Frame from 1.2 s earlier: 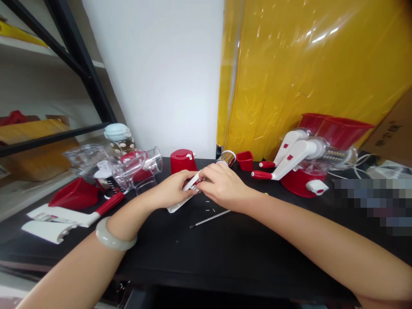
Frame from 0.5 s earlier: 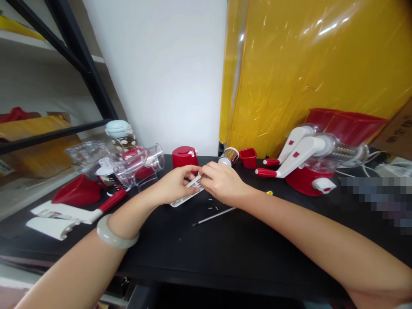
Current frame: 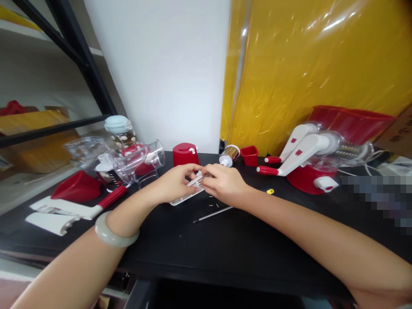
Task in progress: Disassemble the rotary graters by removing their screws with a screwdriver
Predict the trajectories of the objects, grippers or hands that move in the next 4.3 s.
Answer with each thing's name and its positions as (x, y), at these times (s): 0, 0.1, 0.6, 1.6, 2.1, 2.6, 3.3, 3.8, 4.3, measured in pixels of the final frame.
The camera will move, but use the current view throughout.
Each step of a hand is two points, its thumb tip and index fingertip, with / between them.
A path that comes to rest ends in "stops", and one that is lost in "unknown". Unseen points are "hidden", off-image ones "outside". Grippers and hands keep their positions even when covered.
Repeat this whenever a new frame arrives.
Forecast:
left hand: (201, 191)/(204, 174) (201, 191)/(204, 175) (200, 189)/(204, 171) (202, 192)/(202, 164) (202, 190)/(202, 168) (203, 191)/(204, 173) (207, 194)/(210, 176) stops
right hand: (202, 184)/(203, 185) (202, 184)/(203, 185) (203, 185)/(203, 186) (202, 185)/(205, 186) (221, 187)/(224, 190) (224, 193)/(226, 197) (211, 179)/(216, 183) stops

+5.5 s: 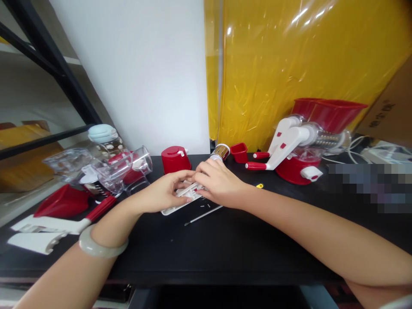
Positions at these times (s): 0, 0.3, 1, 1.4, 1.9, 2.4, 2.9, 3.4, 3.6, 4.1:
white crank handle with red grip: (181, 197) (180, 199) (181, 205) (180, 209) (184, 193) (179, 184) (176, 184) (176, 187) stops
small red plastic latch: hidden hidden (191, 179) (191, 184) (192, 191) (193, 197) stops
left hand: (193, 200)/(202, 178) (193, 202)/(199, 169) (195, 186)/(195, 173) (190, 188)/(194, 178) (184, 172)/(190, 171) (172, 185)/(174, 185) (166, 190)/(167, 188) (167, 189)/(168, 186) (167, 191)/(168, 188) (180, 201)/(173, 181)
right hand: (198, 190)/(194, 183) (199, 190)/(193, 170) (197, 194)/(193, 176) (197, 195)/(196, 189) (201, 179)/(203, 174) (182, 173)/(183, 167) (193, 184)/(185, 162) (192, 181)/(183, 163) (193, 183)/(182, 165) (190, 183)/(180, 167)

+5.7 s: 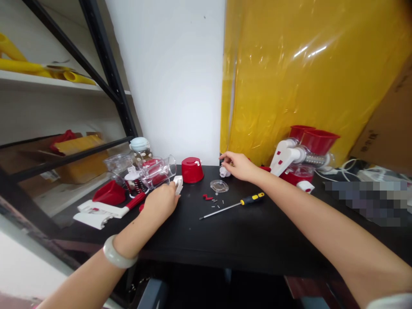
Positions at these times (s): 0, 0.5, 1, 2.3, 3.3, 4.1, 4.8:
red grater base with white knob: (296, 181) (296, 181) (296, 181) (297, 180) (273, 198) (249, 197) (249, 197)
clear plastic grater housing: (309, 160) (309, 160) (309, 160) (309, 157) (284, 169) (259, 163) (259, 163)
red food pusher: (319, 142) (319, 142) (319, 142) (316, 135) (286, 145) (259, 145) (268, 119)
white crank handle with red grip: (280, 164) (280, 164) (280, 164) (277, 163) (248, 178) (226, 173) (227, 172)
perforated metal grater drum: (315, 160) (315, 160) (315, 160) (312, 156) (286, 168) (258, 167) (258, 167)
left hand: (177, 195)/(173, 190) (211, 165)/(209, 167) (247, 180)/(247, 181) (237, 202)/(234, 202) (215, 188)/(212, 190) (238, 174)/(231, 167) (236, 176)/(229, 170)
right hand: (223, 164)/(219, 161) (217, 197)/(218, 196) (184, 215)/(171, 208) (303, 140)/(320, 126) (274, 149)/(290, 132) (253, 144)/(261, 134) (271, 107)/(270, 114)

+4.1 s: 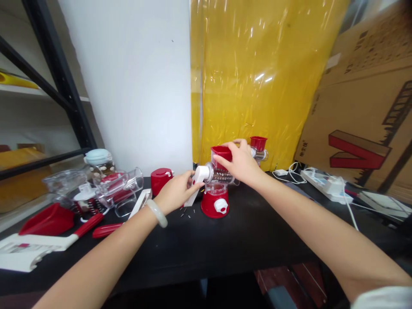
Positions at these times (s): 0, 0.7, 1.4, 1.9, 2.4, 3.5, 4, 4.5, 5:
clear plastic grater housing: (220, 173) (220, 173) (211, 167) (215, 169) (217, 169) (224, 174) stops
red food pusher: (221, 156) (224, 135) (228, 152) hidden hidden hidden hidden hidden hidden
white crank handle with red grip: (196, 183) (197, 182) (187, 183) (192, 183) (194, 181) (195, 184) stops
perforated metal grater drum: (221, 176) (221, 176) (212, 172) (215, 174) (217, 174) (224, 175) stops
left hand: (205, 183)/(199, 178) (203, 185)/(198, 180) (192, 184)/(189, 180) (195, 186)/(192, 181) (196, 186)/(194, 177) (231, 202)/(215, 180) (227, 195)/(217, 183) (226, 195)/(218, 183) (211, 191)/(210, 183)
right hand: (216, 156)/(223, 146) (226, 125)/(227, 131) (227, 155)/(229, 150) unknown

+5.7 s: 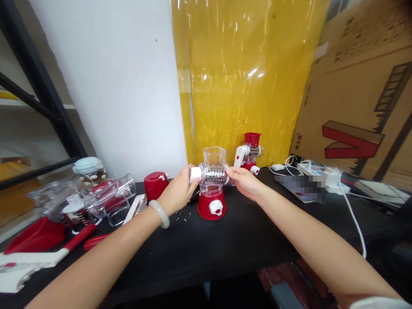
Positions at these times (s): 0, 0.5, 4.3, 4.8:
perforated metal grater drum: (216, 175) (215, 176) (238, 183) (239, 182)
right hand: (224, 170)/(225, 176) (223, 169)/(224, 176) (241, 174)/(242, 174) (243, 173)/(246, 173)

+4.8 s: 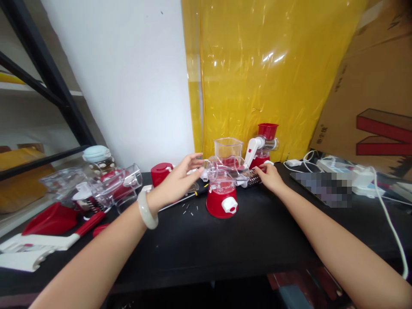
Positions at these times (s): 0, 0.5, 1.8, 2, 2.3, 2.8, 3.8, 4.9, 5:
red grater base with white knob: (221, 203) (221, 203) (221, 202) (221, 201) (221, 201) (221, 197) (209, 195) (203, 139) (214, 138)
clear plastic grater housing: (226, 163) (226, 163) (223, 167) (221, 166) (222, 166) (269, 178) hidden (218, 195) (218, 195)
left hand: (202, 170)/(202, 156) (212, 197)/(211, 176) (210, 199)/(225, 189) (211, 199)/(225, 188) (211, 199)/(228, 187) (210, 199)/(229, 183) (206, 207)/(208, 175) (212, 143)/(190, 108) (223, 137)/(199, 104)
right hand: (255, 168)/(258, 168) (263, 164)/(268, 153) (206, 150)/(222, 140) (211, 150)/(219, 142) (218, 155)/(207, 140) (261, 161)/(259, 148) unknown

